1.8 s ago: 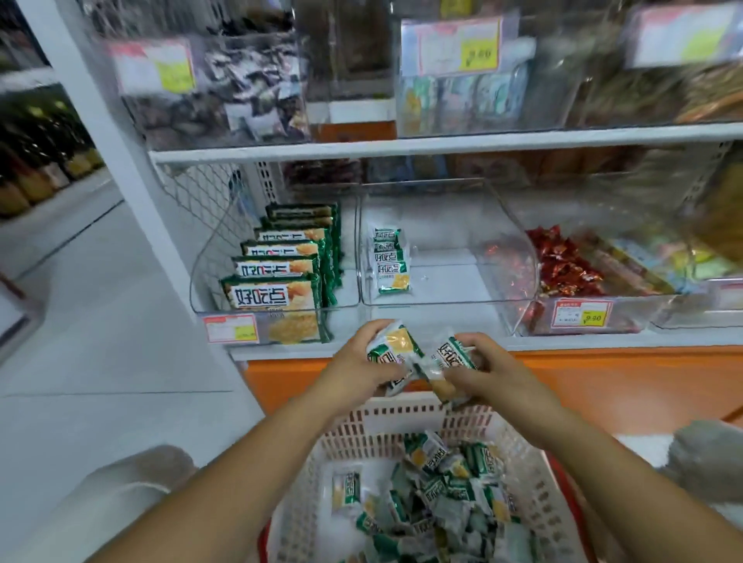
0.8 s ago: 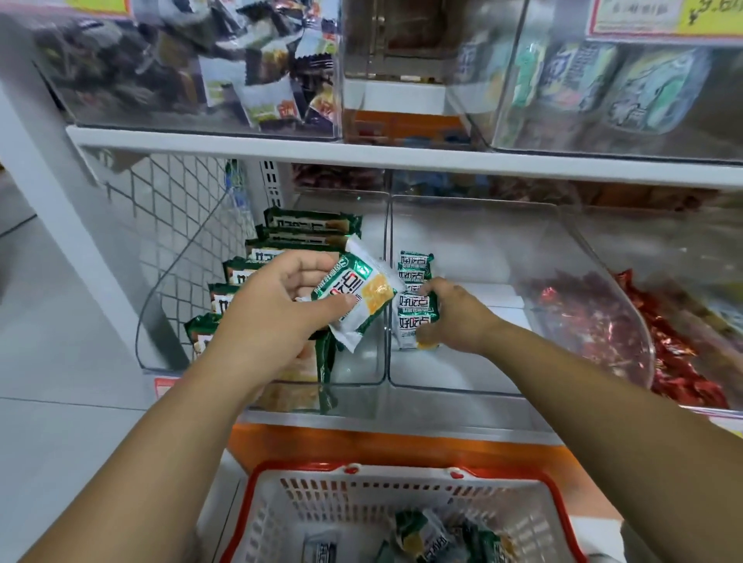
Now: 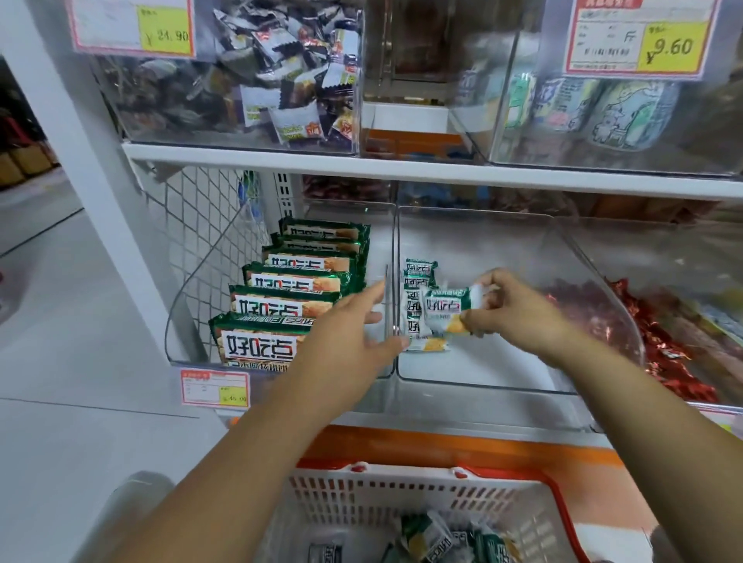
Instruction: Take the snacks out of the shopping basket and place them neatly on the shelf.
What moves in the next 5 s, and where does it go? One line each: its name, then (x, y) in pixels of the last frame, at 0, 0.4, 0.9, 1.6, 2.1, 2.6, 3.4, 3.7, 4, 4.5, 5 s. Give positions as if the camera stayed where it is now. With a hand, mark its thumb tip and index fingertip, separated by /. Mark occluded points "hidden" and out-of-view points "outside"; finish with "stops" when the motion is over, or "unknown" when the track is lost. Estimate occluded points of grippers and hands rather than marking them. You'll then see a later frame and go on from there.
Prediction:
small green-and-white biscuit packet: (447, 309) (421, 348) (421, 338) stops
small green-and-white biscuit packet: hidden hidden hidden hidden outside outside (505, 361) (437, 356) (421, 362) stops
small green-and-white biscuit packet: (427, 536) (427, 536) (427, 536) (427, 536) (432, 538) (429, 517) (394, 321) (355, 307) (378, 295) (416, 331) (448, 367)
small green-and-white biscuit packet: hidden hidden hidden outside (372, 558) (390, 475) (350, 289) (318, 276) (336, 275) (363, 308) (349, 299)
left hand: (407, 331)/(386, 270) (403, 342)/(393, 285) (385, 524)/(401, 485) outside outside/(375, 552) (448, 523)/(411, 470) (418, 335)/(374, 273) (367, 299)/(334, 260) (389, 292)/(360, 253) (434, 340)/(393, 284) (361, 321)/(355, 285)
right hand: (462, 321)/(468, 299) (433, 357)/(443, 326) (475, 504)/(489, 513) (444, 556)/(453, 520) (456, 549)/outside (497, 486)/(489, 495) (506, 374)/(507, 330) (445, 366)/(450, 340) (428, 371)/(444, 342) (419, 346)/(435, 333) (454, 373)/(456, 352)

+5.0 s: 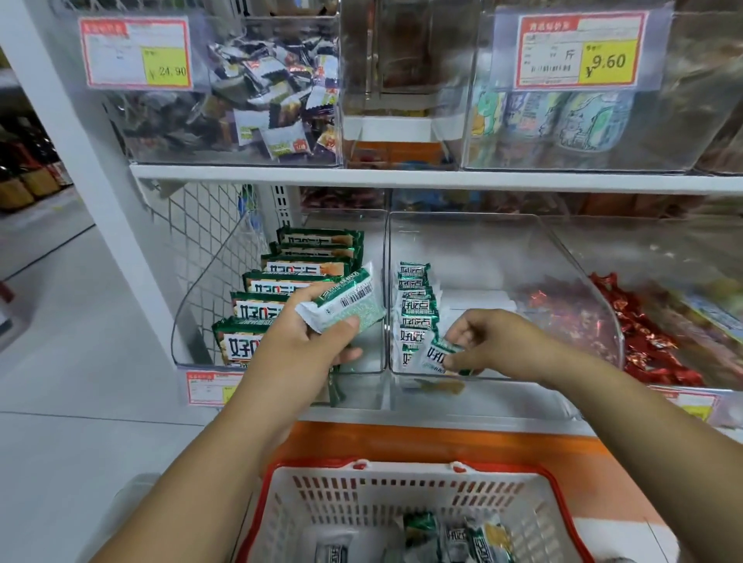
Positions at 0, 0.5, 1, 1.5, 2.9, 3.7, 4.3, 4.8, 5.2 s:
small green-and-white biscuit packet: (439, 362) (424, 392) stops
small green-and-white biscuit packet: (344, 302) (362, 315) (407, 335) (422, 344) (452, 281) stops
left hand: (353, 319)/(346, 286) (365, 336)/(367, 295) (426, 338)/(408, 300) (420, 344)/(406, 305) (405, 341)/(385, 283) outside outside outside/(367, 555) outside
right hand: (445, 368)/(447, 348) (427, 356)/(429, 351) (432, 340)/(421, 324) (432, 351)/(435, 323) (458, 283)/(482, 247) outside/(460, 537) outside outside/(457, 554) outside

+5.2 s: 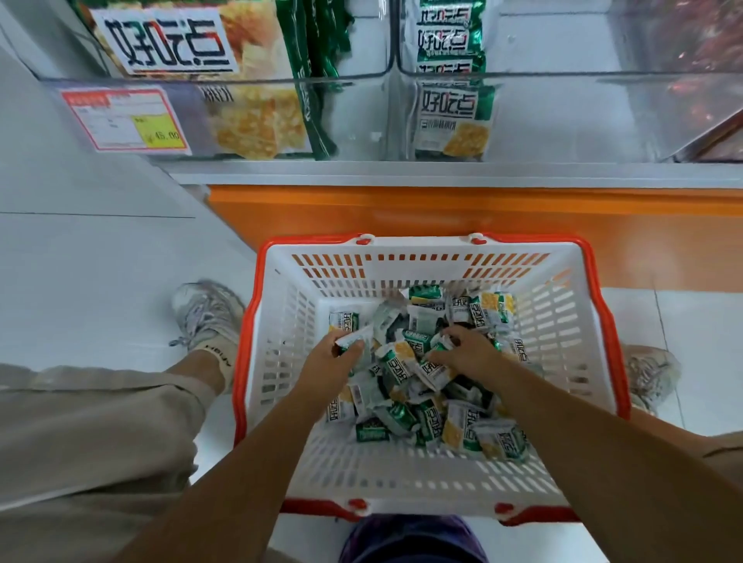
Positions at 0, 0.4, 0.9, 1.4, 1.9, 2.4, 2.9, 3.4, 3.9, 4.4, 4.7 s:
small green-and-white biscuit packet: (435, 366) (460, 359) (533, 321) outside outside outside stops
small green-and-white biscuit packet: hidden (435, 327) (457, 261) outside outside outside outside outside outside stops
small green-and-white biscuit packet: (356, 341) (378, 315) (423, 223) outside outside outside outside outside outside outside outside
left hand: (361, 338)/(356, 335) (383, 313)/(378, 298) (475, 276)/(444, 198) outside outside outside outside outside outside outside outside
right hand: (425, 350)/(438, 331) (453, 335)/(461, 316) (514, 264)/(517, 245) outside outside outside outside outside outside outside outside

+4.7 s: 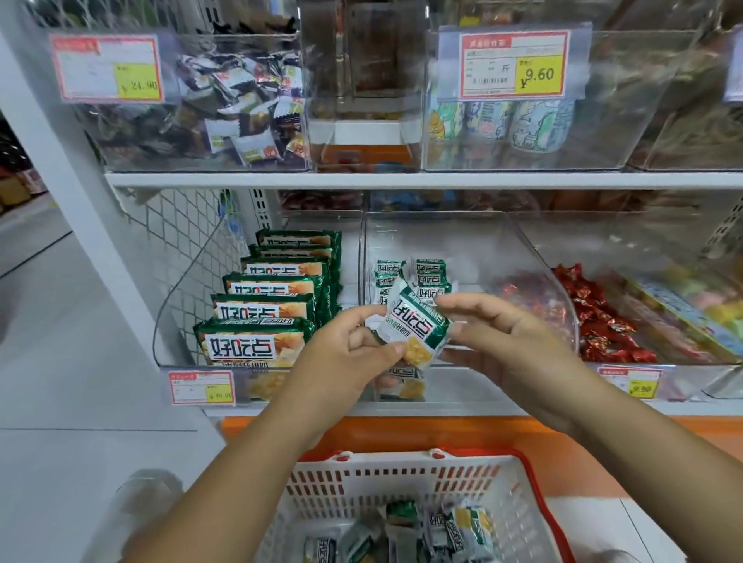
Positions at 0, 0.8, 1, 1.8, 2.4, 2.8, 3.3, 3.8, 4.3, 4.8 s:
small green-and-white biscuit packet: (410, 324) (438, 314) stops
small green-and-white biscuit packet: (474, 529) (474, 529) (474, 529) (474, 529) (448, 527) (425, 533) (445, 497) (486, 350) (430, 300) (457, 301)
small green-and-white biscuit packet: hidden hidden hidden outside outside outside (403, 522) (385, 370) (383, 299) (355, 287)
small green-and-white biscuit packet: hidden hidden hidden hidden hidden outside (380, 501) (352, 341) (347, 287) (321, 276)
left hand: (403, 346)/(391, 309) (376, 333)/(359, 286) (376, 335)/(359, 287) outside outside outside/(363, 547) (409, 535)/(384, 474) (394, 365)/(364, 302) (381, 300)/(366, 265) (352, 285)/(332, 253)
right hand: (444, 332)/(433, 308) (447, 313)/(443, 298) (443, 312)/(448, 290) (466, 537)/(476, 507) (437, 543)/(463, 521) (423, 555)/(430, 529) (438, 517)/(441, 503) (478, 383)/(471, 338) (416, 316)/(412, 300) (455, 318)/(456, 297)

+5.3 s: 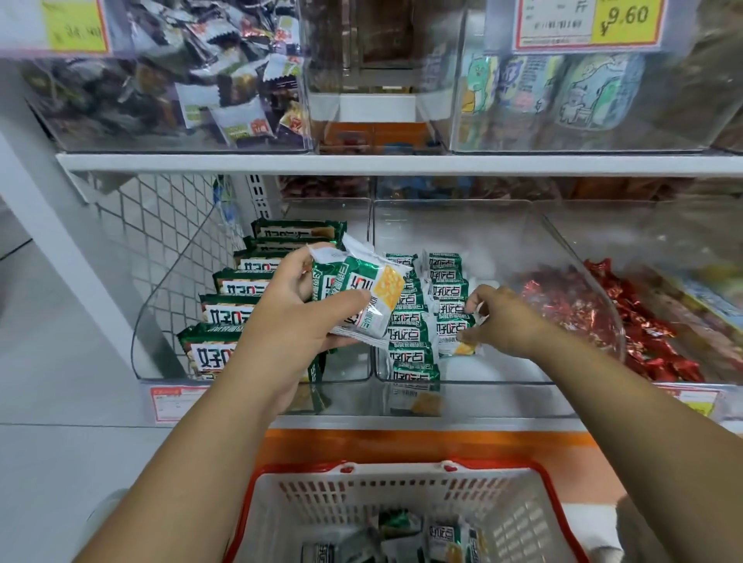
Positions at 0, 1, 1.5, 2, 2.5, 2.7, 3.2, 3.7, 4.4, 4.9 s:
small green-and-white biscuit packet: (369, 295) (469, 331) (463, 349) stops
small green-and-white biscuit packet: (329, 275) (361, 308) (378, 325) (478, 314) (465, 377) (471, 369) stops
small green-and-white biscuit packet: hidden hidden hidden hidden hidden hidden hidden hidden (463, 559) outside
small green-and-white biscuit packet: (446, 541) (446, 541) (446, 541) (446, 541) (446, 541) (446, 541) (446, 541) (440, 536) outside outside
small green-and-white biscuit packet: hidden hidden hidden hidden outside outside outside (402, 540) (400, 556) outside
left hand: (363, 292)/(343, 249) (368, 312)/(356, 281) (388, 327)/(376, 283) (394, 338)/(370, 276) (381, 361)/(367, 293) (369, 360)/(360, 298) outside/(366, 562) outside/(389, 541) (417, 530)/(388, 504) (425, 547)/(354, 466)
right hand: (460, 336)/(467, 312) (477, 347)/(490, 326) (463, 333)/(469, 302) (484, 315)/(491, 288) (472, 372)/(477, 352) (471, 323)/(490, 309) outside/(470, 549) (445, 544)/(468, 522) (432, 559)/(431, 525) outside/(466, 548)

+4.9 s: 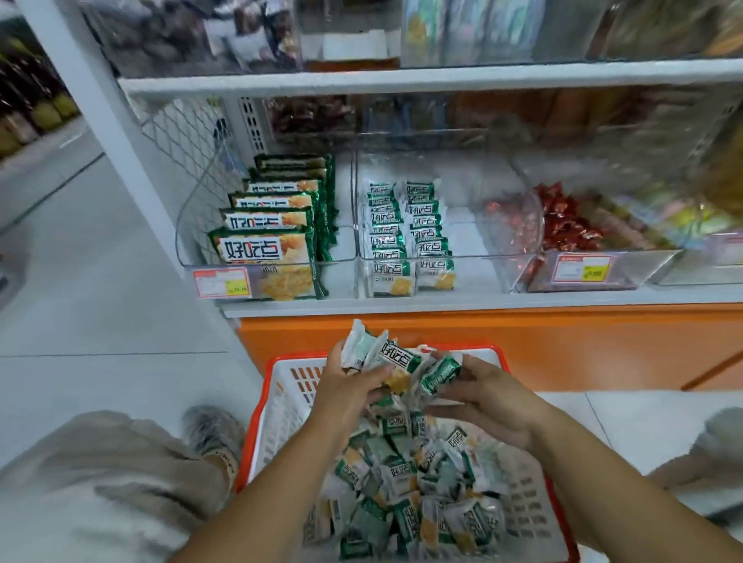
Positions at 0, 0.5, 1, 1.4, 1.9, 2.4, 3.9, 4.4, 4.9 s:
small green-and-white biscuit packet: (439, 375) (470, 261) (442, 259) (436, 269) (439, 275) stops
small green-and-white biscuit packet: (397, 362) (393, 236) (328, 203) (340, 210) (357, 216) (431, 194) hidden (456, 187) (456, 187)
small green-and-white biscuit packet: (361, 347) (346, 207) (281, 178) (297, 178) (314, 183) (346, 179) (367, 169) (390, 185) (451, 165)
left hand: (397, 366)/(348, 332) (387, 243)/(348, 204) (319, 209)/(281, 180) (333, 217)/(297, 184) (349, 228)/(316, 190) (364, 198)/(335, 177) (380, 192)/(377, 176) (390, 220)/(378, 191) (377, 202)/(358, 163)
right hand: (436, 395)/(427, 369) (467, 265)/(478, 264) (449, 260)/(445, 245) (444, 274)/(449, 253) (429, 237)/(447, 233) (440, 209)/(439, 191) (400, 195)/(396, 179) (424, 204)/(417, 185) (464, 183)/(459, 150)

